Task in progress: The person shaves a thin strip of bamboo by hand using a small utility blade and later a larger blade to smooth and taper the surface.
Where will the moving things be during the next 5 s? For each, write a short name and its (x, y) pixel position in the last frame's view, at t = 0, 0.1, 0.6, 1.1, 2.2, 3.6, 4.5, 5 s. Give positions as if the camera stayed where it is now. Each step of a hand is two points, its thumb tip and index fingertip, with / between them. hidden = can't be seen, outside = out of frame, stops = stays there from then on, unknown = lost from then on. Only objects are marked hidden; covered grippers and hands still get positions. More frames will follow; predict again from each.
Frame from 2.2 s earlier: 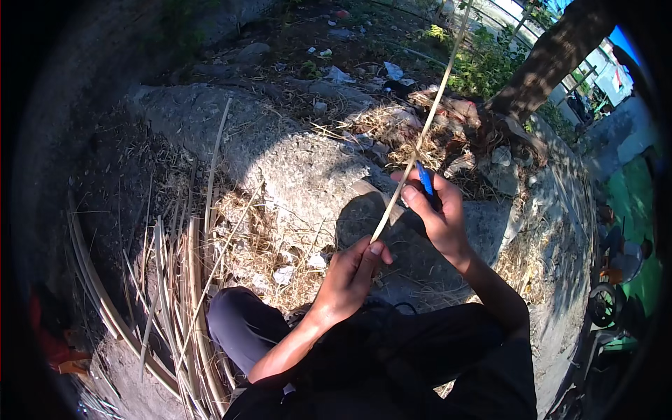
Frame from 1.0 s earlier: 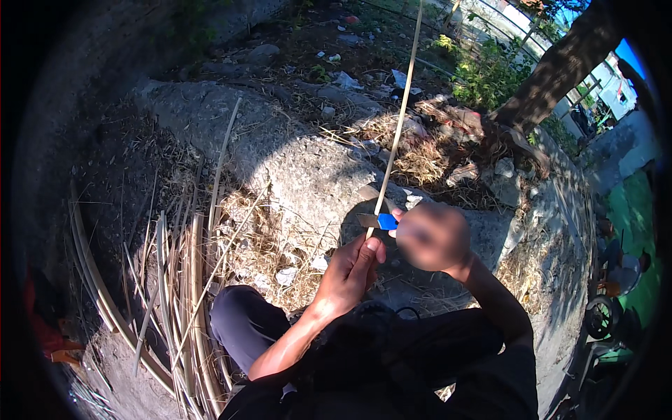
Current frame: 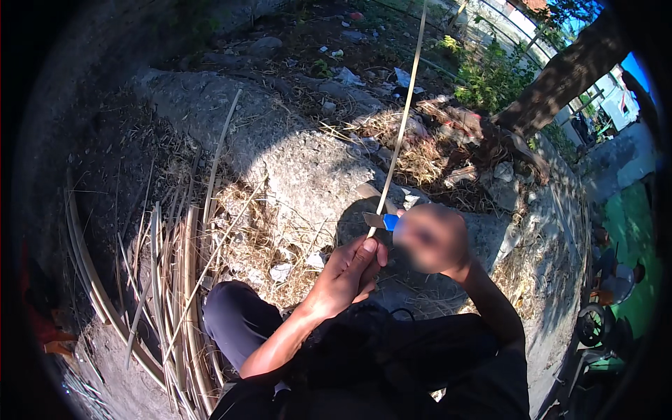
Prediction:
thin bamboo strip: (403, 124) (406, 125) (411, 125) (461, 134) (426, 111) (463, 129) (424, 128) (398, 124)
blue utility knife: (392, 223) (393, 222) (404, 209) (483, 137) (425, 165) (492, 119) (430, 163) (404, 201)
left hand: (371, 240)/(385, 262) (371, 241)/(380, 265) (375, 243)/(380, 270) (386, 262)/(389, 287) (366, 236)/(371, 240) (377, 253)/(379, 255) (375, 245)/(381, 234) (367, 241)/(378, 253)
right hand: (395, 232)/(401, 220) (397, 230)/(404, 218) (406, 219)/(415, 210) (478, 125)/(482, 124) (417, 176)/(420, 149) (491, 123)/(493, 122) (405, 175)/(402, 155) (403, 208)/(406, 191)

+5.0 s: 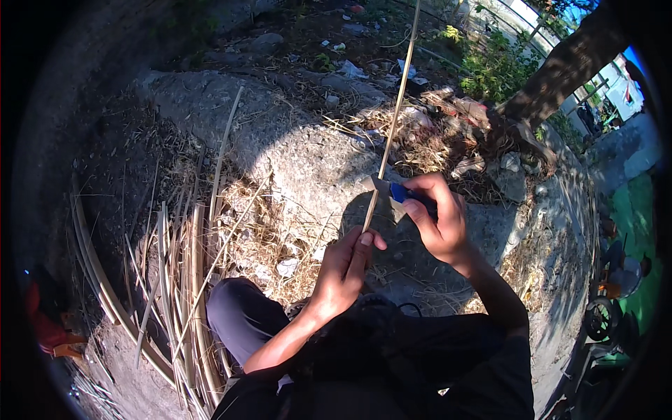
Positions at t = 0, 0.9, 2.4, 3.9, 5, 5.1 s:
thin bamboo strip: (396, 115) (385, 105) (394, 105) (412, 96) (383, 125) (383, 125)
blue utility knife: (404, 194) (377, 205) (405, 181) (442, 60) (422, 144) (415, 145)
left hand: (368, 236)/(380, 248) (356, 226)/(362, 239) (367, 233)/(377, 239) (365, 243)/(372, 256) (343, 267)/(354, 276) (346, 268)/(359, 278)
right hand: (403, 201)/(407, 184) (383, 210)/(390, 194) (398, 194)/(402, 177) (439, 58)/(443, 57) (399, 156)/(381, 154) (383, 172)/(371, 163)

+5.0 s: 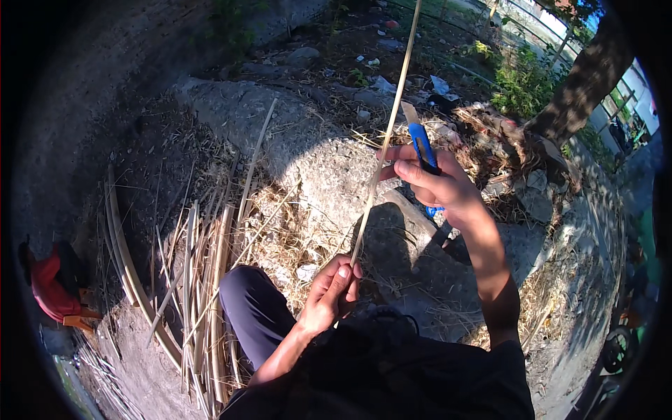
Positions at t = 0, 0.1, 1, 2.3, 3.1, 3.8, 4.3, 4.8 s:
thin bamboo strip: (388, 134) (389, 135) (400, 115) (383, 123) (395, 113) (394, 97) (387, 92) (374, 145)
blue utility knife: (424, 152) (418, 153) (400, 160) (389, 186) (377, 211) (390, 174) (392, 141) (439, 106)
left hand: (346, 266)/(357, 277) (348, 267)/(360, 280) (355, 228)/(370, 232) (356, 243)/(372, 256) (348, 244)/(353, 252) (339, 242)/(345, 257) (331, 249)/(331, 252) (296, 295)/(296, 295)
right hand: (400, 163)/(386, 162) (385, 178)/(377, 170) (392, 168)/(395, 149) (388, 194)/(389, 180) (373, 220)/(378, 201) (388, 180)/(393, 163) (392, 143)/(397, 132) (436, 107)/(441, 108)

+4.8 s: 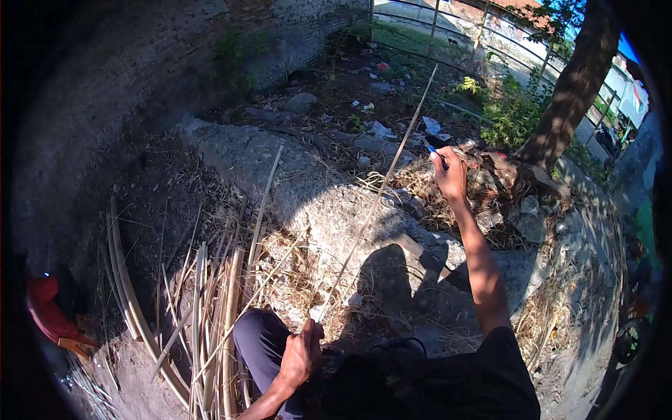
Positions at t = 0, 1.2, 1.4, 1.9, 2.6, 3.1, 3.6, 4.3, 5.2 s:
thin bamboo strip: (380, 193) (407, 193) (402, 194) (398, 190) (386, 199) (393, 205) (399, 210) (403, 206) (404, 228)
blue utility knife: (434, 152) (434, 188) (433, 189) (414, 207) (387, 285) (384, 284) (420, 225) (383, 290) (431, 208)
left hand: (316, 332)/(316, 332) (356, 319)/(353, 306) (354, 319)/(351, 308) (341, 314)/(331, 295) (347, 317)/(362, 329) (352, 326)/(358, 333) (350, 330)/(353, 333) (348, 322)/(354, 326) (356, 332)/(360, 343)
right hand: (431, 154)/(435, 154) (405, 194)/(402, 201) (404, 196)/(399, 201) (387, 220)/(383, 221) (382, 292)/(383, 274) (384, 287)/(386, 266) (418, 233)/(417, 228) (379, 299)/(377, 275) (422, 211)/(425, 199)

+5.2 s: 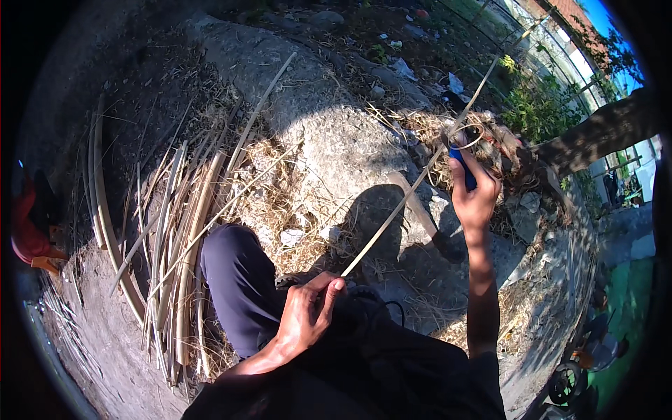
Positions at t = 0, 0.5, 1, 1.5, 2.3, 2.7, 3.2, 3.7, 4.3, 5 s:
thin bamboo strip: (425, 172) (377, 163) (424, 150) (438, 146) (430, 144) (424, 155) (394, 160) (359, 179) (438, 156) (486, 189)
blue utility knife: (460, 162) (480, 174) (460, 192) (394, 233) (381, 244) (403, 220) (423, 157) (452, 158) (473, 160) (525, 197)
left hand: (337, 279)/(337, 292) (293, 279)/(297, 290) (334, 269)/(341, 280) (339, 271)/(333, 273) (342, 274)/(354, 277) (340, 272)/(350, 277) (312, 284)/(322, 284) (278, 298)/(286, 298) (330, 275)/(341, 285) (356, 287)/(358, 261)
right hand: (450, 161)/(455, 149) (474, 173)/(478, 175) (443, 189)/(448, 185) (382, 242)/(393, 222) (378, 252)/(384, 230) (394, 229)/(403, 208) (417, 159)/(422, 149) (444, 150)/(445, 153) (448, 157)/(444, 150) (498, 189)/(491, 170)

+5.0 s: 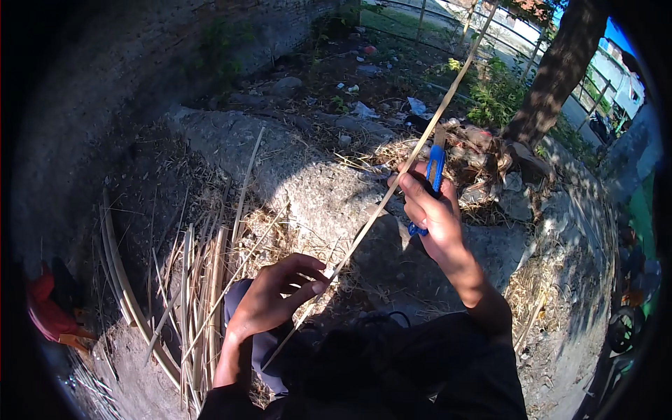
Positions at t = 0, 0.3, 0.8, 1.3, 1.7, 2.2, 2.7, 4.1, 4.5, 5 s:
thin bamboo strip: (396, 184) (391, 190) (375, 209) (375, 214) (385, 214) (414, 222) (437, 214) (347, 213) (361, 219) (374, 213)
blue utility knife: (434, 175) (426, 182) (407, 193) (416, 188) (432, 181) (480, 171) (502, 168) (363, 238) (381, 212) (400, 189)
left hand: (324, 288)/(323, 270) (357, 261)/(360, 255) (344, 256)/(363, 262) (342, 273)/(356, 268) (337, 301)/(352, 275) (343, 297)/(355, 281) (340, 307)/(358, 285) (335, 258)/(349, 269) (349, 270)/(355, 269) (338, 273)/(348, 287)
right hand: (403, 179)/(398, 168) (396, 186)/(392, 179) (379, 202)/(381, 192) (394, 193)/(389, 180) (412, 183)/(407, 166) (471, 158)/(462, 146) (497, 156)/(483, 144) (358, 250)/(359, 225) (355, 224)/(355, 222) (391, 201)/(386, 191)

